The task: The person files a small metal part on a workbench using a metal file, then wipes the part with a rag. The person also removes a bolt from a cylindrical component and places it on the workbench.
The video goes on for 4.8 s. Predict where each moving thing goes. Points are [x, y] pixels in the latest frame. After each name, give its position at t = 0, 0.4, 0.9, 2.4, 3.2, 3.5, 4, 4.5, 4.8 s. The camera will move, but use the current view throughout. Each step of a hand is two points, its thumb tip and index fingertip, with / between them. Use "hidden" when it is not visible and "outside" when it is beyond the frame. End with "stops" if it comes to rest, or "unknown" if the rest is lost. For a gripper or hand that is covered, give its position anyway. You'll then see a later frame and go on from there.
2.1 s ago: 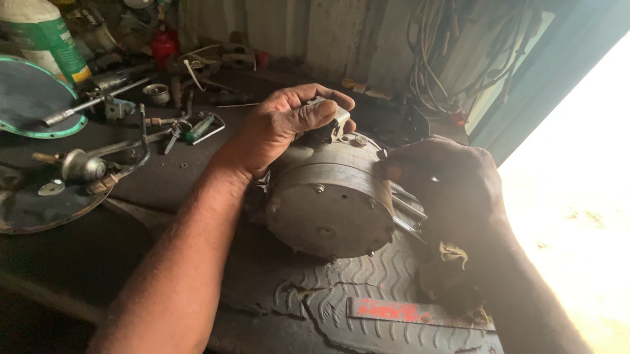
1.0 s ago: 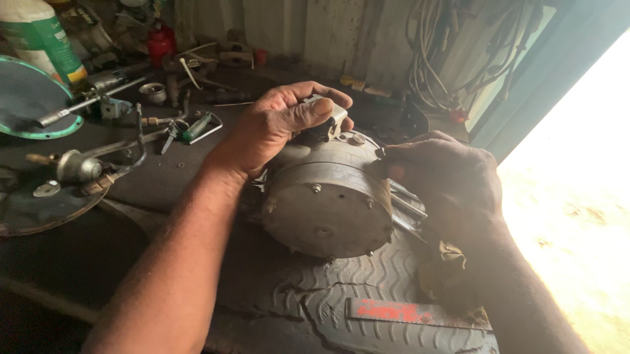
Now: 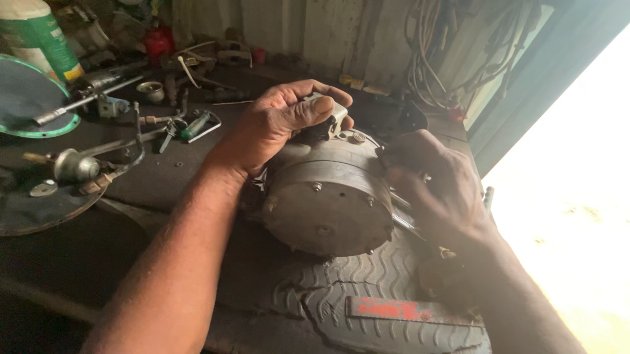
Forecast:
round metal cylindrical housing: [328, 192] [327, 189] [328, 189] [329, 197] [338, 200] [339, 203] [336, 206] stops
small brass threaded plug: [382, 165] [383, 163] [385, 161] [410, 157] [397, 158] [397, 159] [392, 160] stops
left hand: [331, 102]/[348, 104] [328, 98]/[347, 103] [331, 97]/[348, 101] [347, 113]/[345, 69] [394, 175]/[387, 151] [389, 173]/[386, 150] [385, 173]/[389, 153] [380, 169]/[387, 148] [381, 162]/[381, 149]
right hand: [397, 156]/[398, 152] [376, 150]/[391, 155] [401, 176]/[386, 150] [429, 157]/[413, 134] [419, 168]/[397, 154] [409, 171]/[398, 151] [402, 174]/[405, 158] [399, 173]/[403, 156] [394, 175]/[398, 151]

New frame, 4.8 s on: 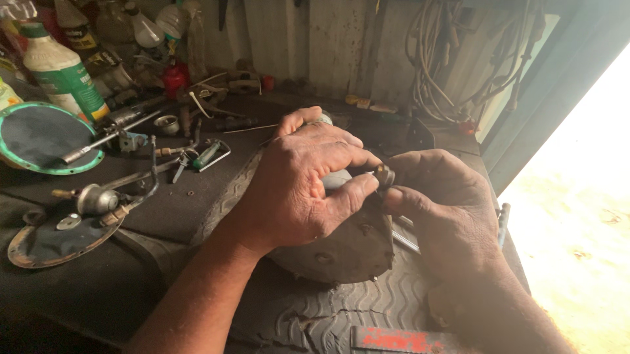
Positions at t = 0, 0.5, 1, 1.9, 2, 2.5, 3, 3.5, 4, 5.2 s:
round metal cylindrical housing: [332, 232] [331, 230] [331, 225] [331, 225] [332, 227] [332, 230] [335, 232] [352, 222] [335, 212] [326, 223]
small brass threaded plug: [384, 176] [383, 183] [382, 189] [386, 184] [386, 184] hidden hidden hidden [415, 171] [375, 184]
left hand: [371, 183]/[372, 169] [370, 182]/[372, 166] [365, 169]/[371, 148] [362, 171]/[374, 153] [363, 171]/[374, 152] [365, 175]/[378, 161] [351, 196]/[386, 151] [345, 201]/[405, 172] [347, 167]/[362, 116] [347, 167]/[363, 130]
right hand: [391, 194]/[396, 169] [403, 178]/[402, 159] [400, 191]/[395, 174] [395, 186]/[390, 179] [392, 184]/[389, 178] [429, 173]/[416, 164] [421, 202]/[409, 186] [405, 241]/[398, 234] [418, 190]/[414, 163] [389, 197]/[381, 172]

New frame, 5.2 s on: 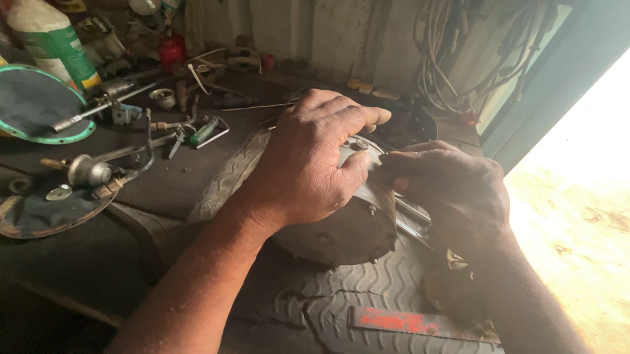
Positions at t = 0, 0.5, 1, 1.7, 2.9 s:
left hand: [362, 152]/[381, 115] [365, 154]/[381, 117] [366, 153]/[379, 118] [363, 150]/[378, 117] [373, 112]/[356, 111]
right hand: [399, 186]/[392, 160] [393, 182]/[395, 162] [393, 181]/[395, 160] [398, 177]/[392, 153] [372, 150]/[394, 151]

